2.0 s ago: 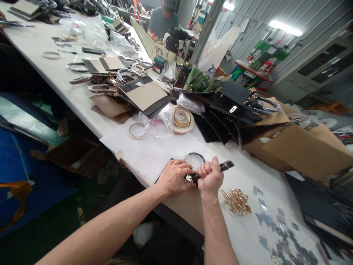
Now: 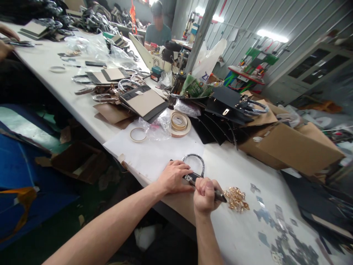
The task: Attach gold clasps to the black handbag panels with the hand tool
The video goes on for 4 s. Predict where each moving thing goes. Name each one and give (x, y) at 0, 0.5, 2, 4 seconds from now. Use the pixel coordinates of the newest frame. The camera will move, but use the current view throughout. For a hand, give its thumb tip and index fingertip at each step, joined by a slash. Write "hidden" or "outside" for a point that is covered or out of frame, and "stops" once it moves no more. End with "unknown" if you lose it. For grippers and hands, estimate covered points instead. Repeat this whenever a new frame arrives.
black metal hand tool: (205, 188) hidden (208, 174) (198, 173)

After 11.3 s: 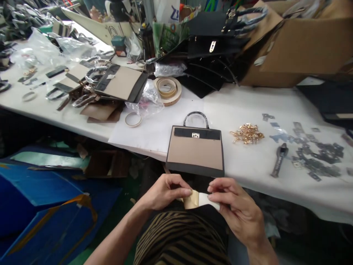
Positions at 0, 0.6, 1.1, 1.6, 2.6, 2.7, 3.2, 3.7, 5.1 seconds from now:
yellow tape backing strip: (191, 200) (160, 179) (151, 184) stops
white adhesive tape strip: (208, 200) (210, 196) (210, 200) (220, 194) (207, 202) (204, 201) (173, 181) (180, 208) (166, 184)
left hand: (191, 192)/(190, 194) (145, 173)/(147, 170) (210, 211)/(211, 190) (221, 194)/(219, 204) (204, 205)/(198, 214) (203, 205)/(198, 216) (170, 182)/(178, 180) (176, 212)/(190, 208) (163, 184)/(170, 178)
right hand: (215, 199)/(210, 200) (233, 208)/(234, 207) (219, 203)/(219, 202) (233, 196)/(232, 184) (214, 203)/(213, 208) (212, 204)/(207, 206) (209, 150)/(209, 144) (193, 136)/(196, 139) (194, 138)/(191, 126)

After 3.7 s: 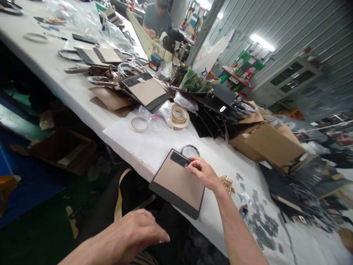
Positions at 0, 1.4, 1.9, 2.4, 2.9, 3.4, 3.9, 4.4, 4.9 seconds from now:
white adhesive tape strip: (163, 240) (150, 205) (150, 199) (132, 174) (118, 155) (128, 157) (116, 144) (113, 144) (109, 144)
left hand: (159, 244)/(173, 244) (149, 205)/(155, 200) (154, 200)/(151, 179) unknown
right hand: (189, 167)/(190, 170) (188, 168)/(189, 156) (190, 164)/(190, 158) (194, 161)/(191, 156) (193, 164)/(190, 158) (193, 163)/(190, 159) (192, 163)/(190, 159) (196, 162)/(191, 158) (196, 162)/(191, 158)

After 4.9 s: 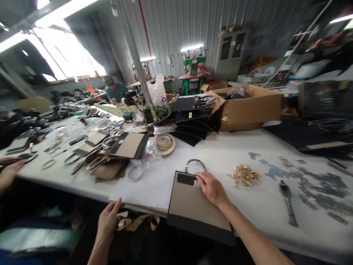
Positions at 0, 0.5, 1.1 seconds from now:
white adhesive tape strip: (122, 213) (154, 216) (155, 212)
left hand: (126, 199)/(124, 203) (150, 213)/(144, 204) (150, 211)/(143, 208)

